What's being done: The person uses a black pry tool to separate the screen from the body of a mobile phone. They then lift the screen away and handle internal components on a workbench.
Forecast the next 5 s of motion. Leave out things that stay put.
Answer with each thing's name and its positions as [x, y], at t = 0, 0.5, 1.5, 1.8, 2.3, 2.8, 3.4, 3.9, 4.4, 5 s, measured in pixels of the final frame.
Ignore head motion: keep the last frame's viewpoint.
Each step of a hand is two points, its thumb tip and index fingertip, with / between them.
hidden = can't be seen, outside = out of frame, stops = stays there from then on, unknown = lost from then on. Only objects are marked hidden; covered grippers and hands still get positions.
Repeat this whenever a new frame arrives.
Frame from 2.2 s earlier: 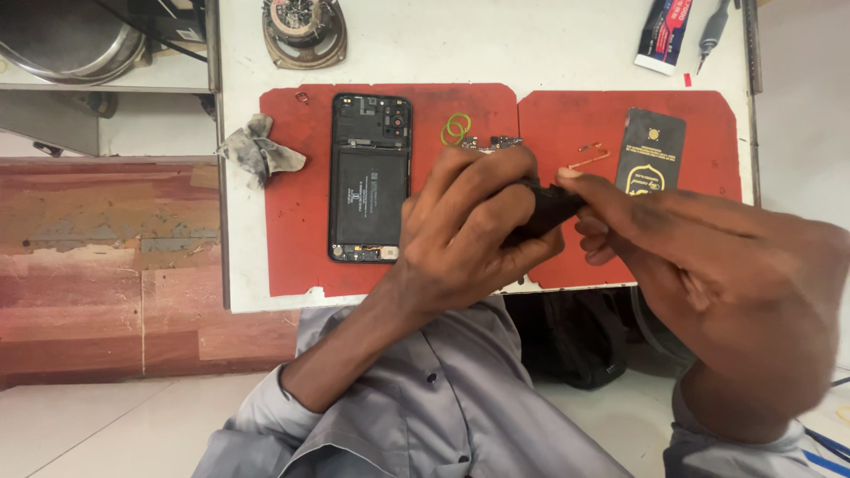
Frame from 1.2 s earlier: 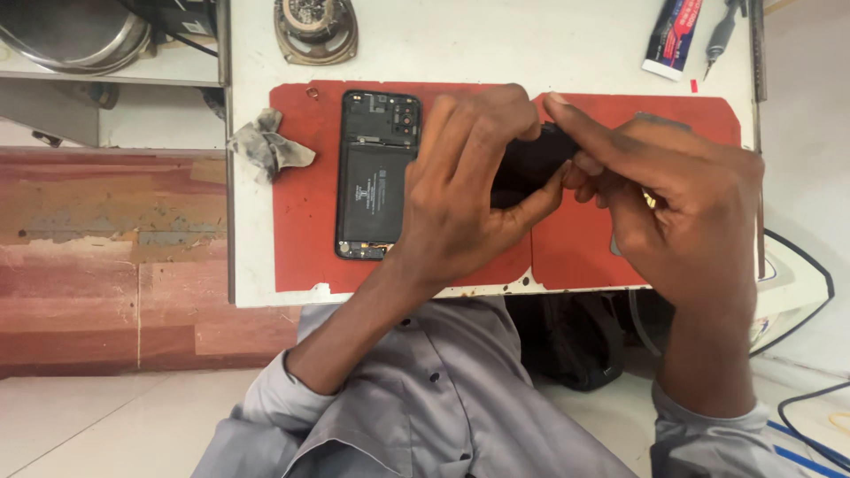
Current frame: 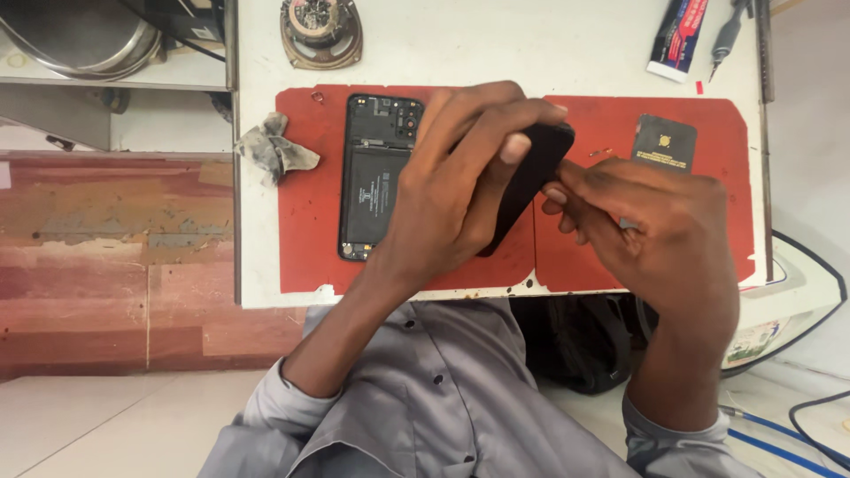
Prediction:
black phone screen with frame: [523, 183] [471, 186] [459, 217] [457, 206] [451, 208] [461, 205] [478, 175] [461, 151] [447, 149] [439, 146]
small flat black pry tool: [540, 179] [526, 197] [513, 231] [509, 241] hidden hidden hidden hidden hidden hidden
left hand: [520, 138]/[538, 121] [448, 73]/[470, 32] [379, 83]/[506, 107] [388, 71]/[505, 97] [373, 78]/[497, 105] [377, 84]/[502, 92] [407, 91]/[510, 92] [501, 150]/[464, 77] [484, 168]/[440, 58] [474, 158]/[430, 86]
right hand: [556, 193]/[553, 165] [535, 209]/[524, 198] [516, 249]/[512, 237] [520, 256]/[511, 246] [510, 248]/[505, 248] [525, 255]/[519, 248] [533, 214]/[538, 219] [530, 219]/[547, 213] [527, 221]/[533, 208] [517, 234]/[527, 203]

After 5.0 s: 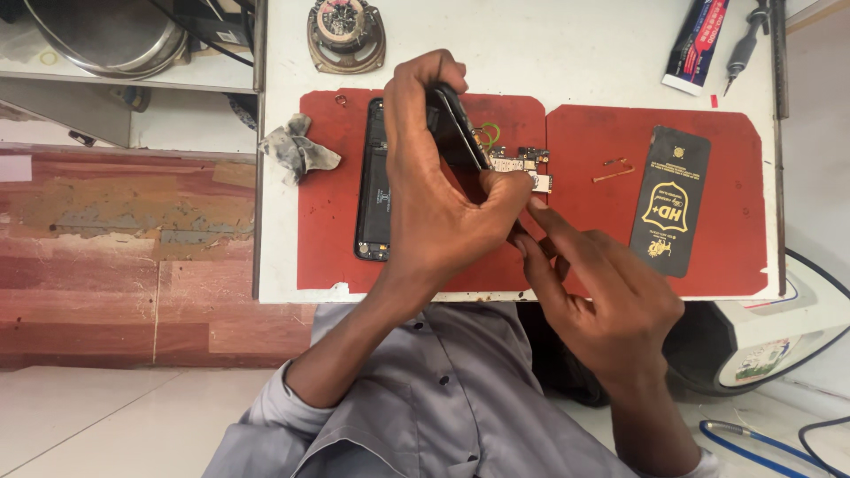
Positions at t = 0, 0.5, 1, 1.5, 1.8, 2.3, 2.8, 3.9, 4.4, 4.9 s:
black phone screen with frame: [461, 153] [468, 153] [512, 183] [547, 189] [557, 228] [596, 250] [612, 250] [623, 242] [631, 242] [593, 203]
small flat black pry tool: hidden [553, 230] [567, 196] [617, 200] hidden hidden hidden hidden hidden hidden
left hand: [494, 167]/[455, 93] [509, 177]/[457, 75] [561, 204]/[520, 140] [571, 245]/[590, 193] [585, 265]/[590, 151] [632, 272]/[656, 230] [644, 286]/[663, 227] [645, 253]/[678, 215] [622, 271]/[671, 208] [623, 286]/[652, 130]
right hand: [534, 245]/[545, 213] [573, 240]/[594, 222] [588, 195]/[608, 178] [619, 201]/[645, 206] [640, 241]/[669, 228] [684, 269]/[678, 245] [672, 278]/[666, 250] [636, 256]/[653, 246] [637, 267]/[636, 248] [675, 181]/[655, 171]

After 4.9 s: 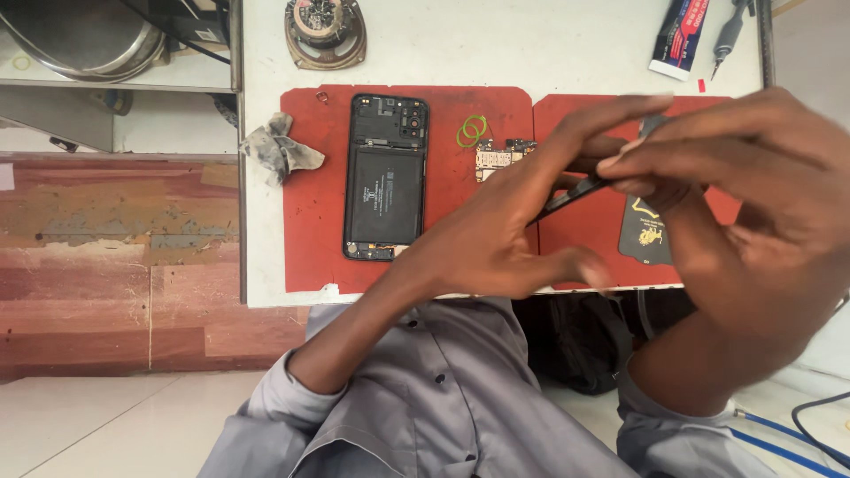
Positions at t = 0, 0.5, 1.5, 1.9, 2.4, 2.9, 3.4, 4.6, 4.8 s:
black phone screen with frame: [576, 193] [581, 168] [568, 177] [566, 178] [561, 173] [558, 163] [550, 157] [540, 155] [541, 155]
small flat black pry tool: hidden hidden [637, 215] [631, 221] [630, 212] [619, 200] [625, 197] [619, 211] [618, 216]
left hand: [607, 275]/[631, 116] [588, 234]/[592, 136] [600, 251]/[622, 181] [596, 251]/[617, 185] [591, 248]/[608, 178] [587, 238]/[596, 166] [584, 239]/[590, 161] [575, 233]/[579, 154] [578, 234]/[578, 163]
right hand: [659, 167]/[637, 158] [659, 144]/[657, 119] [654, 255]/[642, 205] [641, 241]/[659, 198] [639, 233]/[634, 185] [632, 233]/[642, 172] [631, 241]/[631, 175] [629, 213]/[662, 187] [622, 224]/[658, 193]

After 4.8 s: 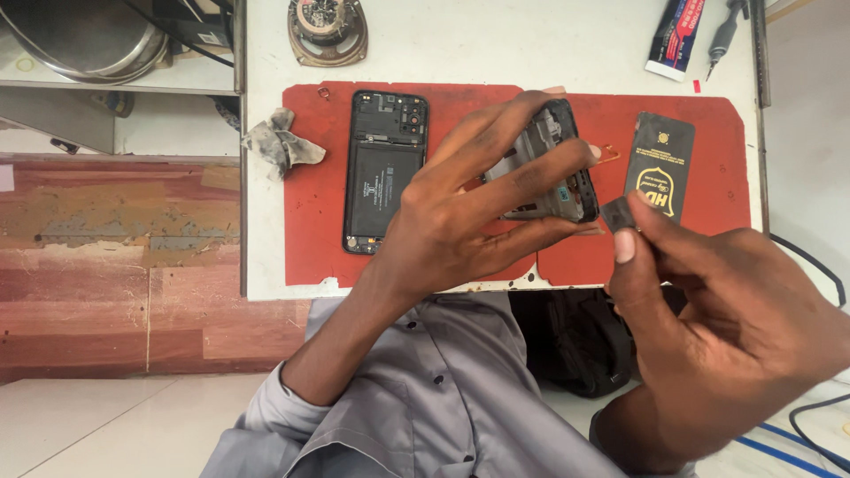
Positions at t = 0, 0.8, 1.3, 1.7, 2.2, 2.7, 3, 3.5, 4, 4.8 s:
black phone screen with frame: [542, 154] [542, 161] [534, 166] [539, 172] [540, 178] [555, 190] [554, 185] [558, 182] [520, 170] [525, 197]
small flat black pry tool: [619, 215] [614, 220] [613, 222] [612, 230] [617, 236] [623, 248] [621, 247] [615, 246] [596, 258] [566, 247]
left hand: [579, 234]/[579, 161] [579, 246]/[585, 161] [558, 227]/[594, 204] [570, 235]/[600, 215] [573, 244]/[596, 217] [590, 266]/[610, 222] [592, 254]/[632, 217] [569, 239]/[632, 210] [547, 252]/[569, 203] [537, 275]/[561, 221]
right hand: [622, 223]/[660, 192] [620, 223]/[644, 208] [617, 232]/[648, 215] [618, 250]/[644, 237] [620, 237]/[642, 216] [636, 267]/[657, 232] [627, 259]/[651, 243] [618, 263]/[653, 239] [599, 269]/[625, 245] [574, 255]/[602, 228]

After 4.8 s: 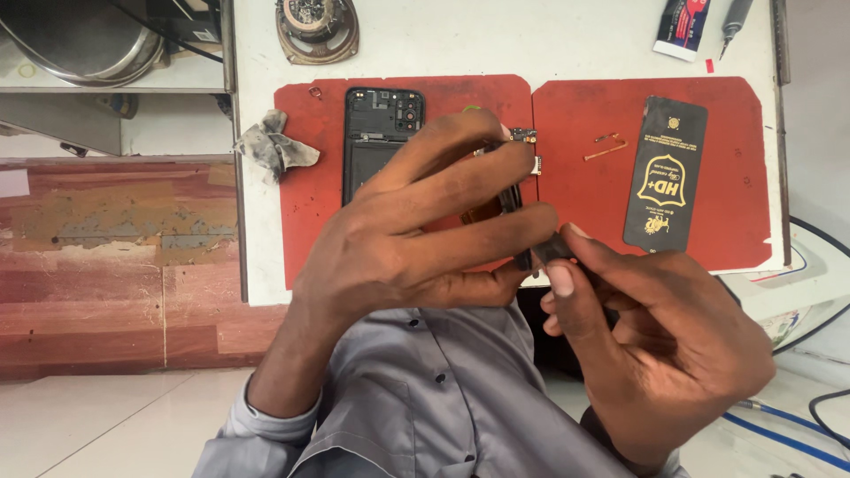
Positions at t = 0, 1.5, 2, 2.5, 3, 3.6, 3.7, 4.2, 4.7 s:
black phone screen with frame: [507, 199] [511, 185] [534, 190] [533, 164] [537, 190] [538, 188] [533, 189] [535, 192] [513, 193]
small flat black pry tool: [551, 250] [559, 279] [578, 247] [602, 211] [588, 205] [585, 198] [586, 206] [587, 204] [581, 224]
left hand: [523, 279]/[543, 224] [546, 290]/[574, 239] [552, 262]/[589, 212] [548, 235]/[596, 178] [556, 229]/[601, 158] [552, 226]/[596, 157] [550, 228]/[596, 157] [554, 239]/[607, 158] [534, 234]/[575, 153]
right hand: [560, 258]/[588, 229] [571, 305]/[590, 269] [584, 267]/[609, 234] [605, 271]/[601, 212] [605, 226]/[610, 184] [601, 213]/[623, 182] [599, 218]/[623, 191] [604, 217]/[623, 184] [589, 234]/[609, 221]

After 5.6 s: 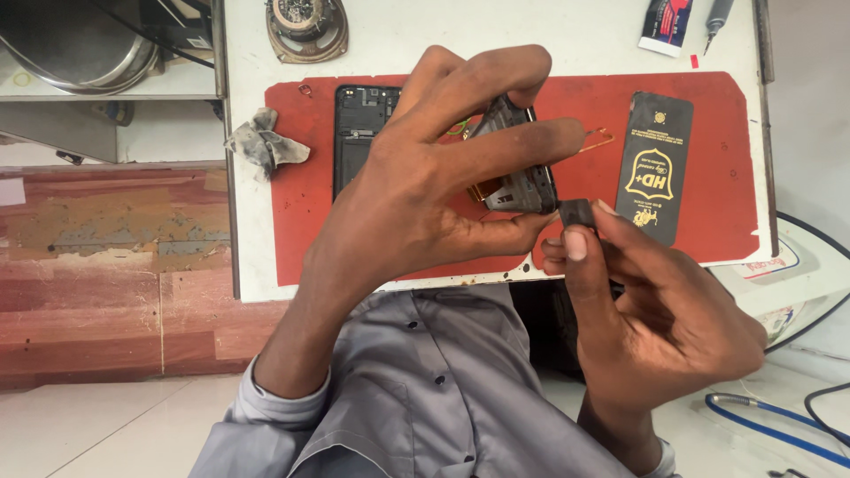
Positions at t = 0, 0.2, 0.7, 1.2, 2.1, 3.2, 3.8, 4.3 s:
black phone screen with frame: [515, 175] [517, 176] [513, 178] [518, 189] [506, 189] [505, 146] [515, 164] [507, 180]
small flat black pry tool: [576, 214] [580, 218] [569, 214] [560, 201] [555, 210] [570, 207] [570, 203] [551, 210]
left hand: [538, 222]/[571, 139] [534, 222]/[571, 136] [530, 219]/[572, 142] [534, 230]/[571, 173] [540, 236]/[560, 160] [541, 228]/[560, 166] [546, 235]/[570, 166] [525, 239]/[538, 150]
right hand: [582, 227]/[606, 205] [584, 225]/[606, 211] [587, 231]/[610, 228] [574, 224]/[593, 201] [551, 227]/[576, 224] [581, 236]/[600, 218] [584, 245]/[593, 201] [560, 217]/[576, 234]

